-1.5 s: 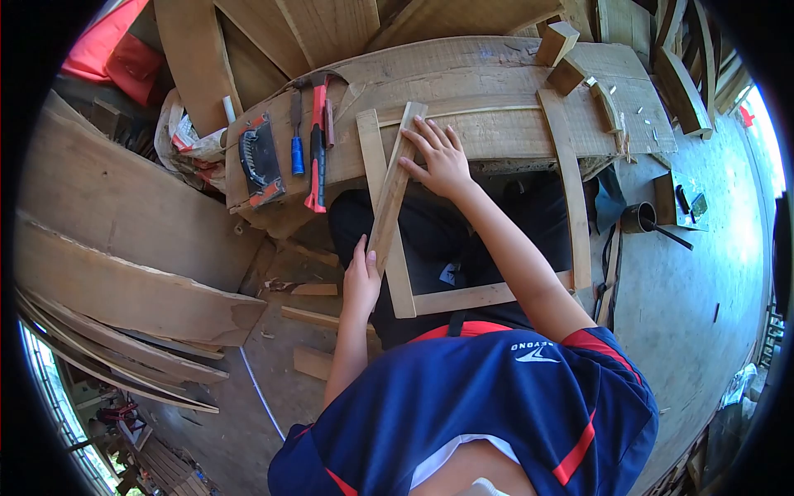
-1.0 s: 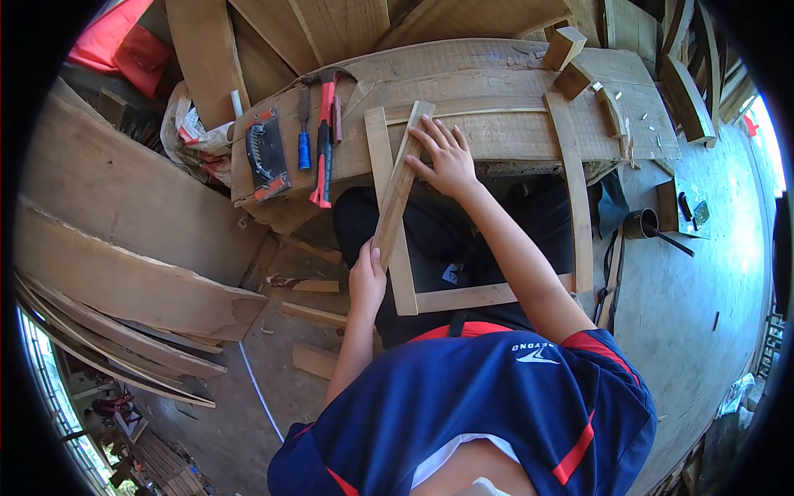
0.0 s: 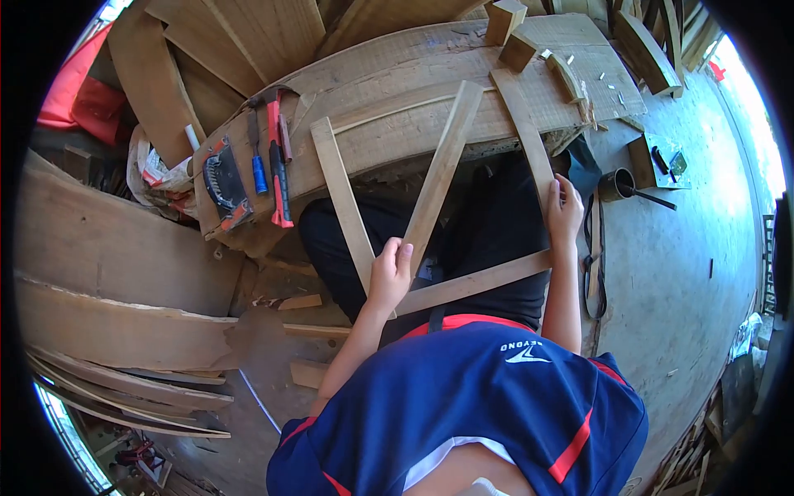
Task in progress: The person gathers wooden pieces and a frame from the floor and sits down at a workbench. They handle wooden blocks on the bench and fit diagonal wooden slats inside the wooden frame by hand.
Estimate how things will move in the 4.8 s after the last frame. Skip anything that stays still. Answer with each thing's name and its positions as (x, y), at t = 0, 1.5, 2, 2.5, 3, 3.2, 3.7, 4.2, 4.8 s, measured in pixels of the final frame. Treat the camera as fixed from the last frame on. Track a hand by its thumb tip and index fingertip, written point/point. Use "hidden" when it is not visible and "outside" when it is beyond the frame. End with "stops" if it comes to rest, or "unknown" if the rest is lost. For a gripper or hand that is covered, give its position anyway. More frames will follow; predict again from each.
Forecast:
flat wooden slat: (440, 177) (450, 182) (449, 185) (448, 191) (447, 189) (453, 190) (450, 185) stops
left hand: (408, 244)/(405, 251) (418, 227)/(420, 237) (419, 230)/(421, 239) (418, 236)/(416, 241) (421, 242)/(421, 245) (423, 243)/(421, 246) (422, 231)/(423, 236) stops
right hand: (557, 182)/(558, 179) (549, 179)/(549, 191) stops

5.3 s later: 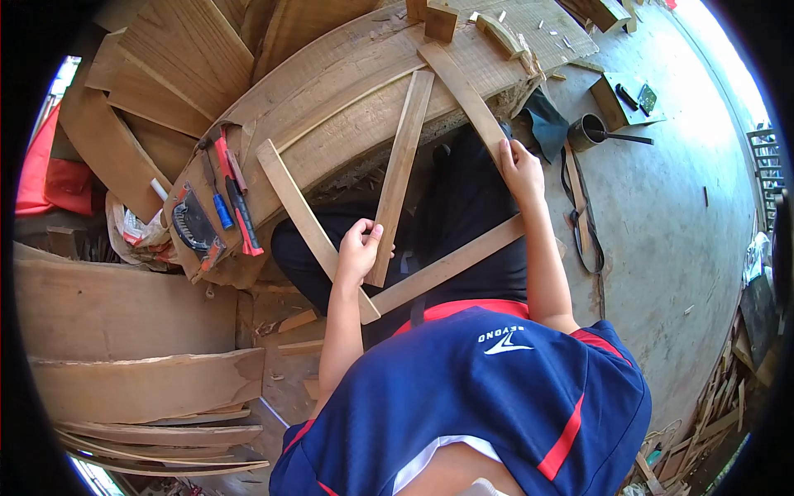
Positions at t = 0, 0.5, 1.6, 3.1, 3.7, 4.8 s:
flat wooden slat: (399, 171) (400, 173) (326, 353) (228, 323) (390, 197) (390, 217)
flat wooden slat: (305, 347) (305, 347) (305, 347) (233, 317) (401, 195) (404, 216)
left hand: (379, 224)/(382, 232) (380, 224)/(381, 231) (343, 355)/(348, 358) (280, 354)/(280, 344) (369, 271)/(368, 275) (373, 314)/(341, 293)
right hand: (504, 142)/(507, 153) (503, 142)/(507, 152) (505, 137)/(513, 138) (505, 143)/(510, 142) (489, 154)/(497, 144) (397, 202)/(403, 189)

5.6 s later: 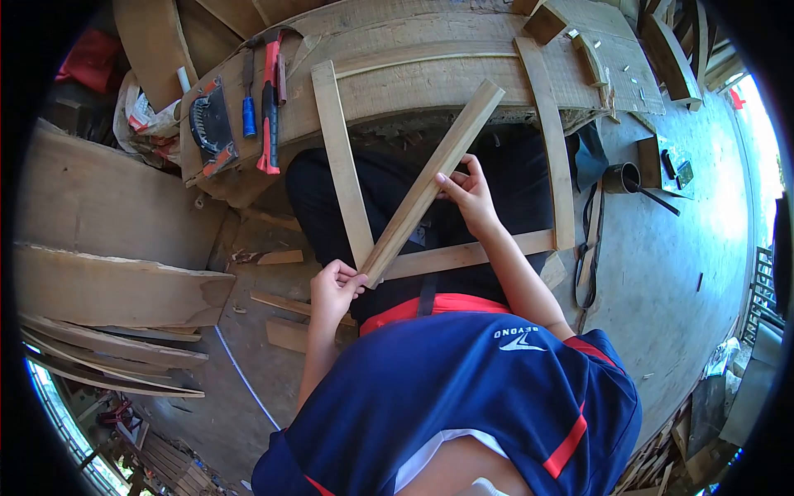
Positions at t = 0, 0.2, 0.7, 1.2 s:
flat wooden slat: (431, 180) (429, 179) (426, 182) (420, 192)
flat wooden slat: (438, 185) (435, 185) (433, 187) (426, 197)
left hand: (364, 275)/(355, 274) (364, 275)/(356, 277) (363, 277)/(354, 276) (295, 303)/(291, 311)

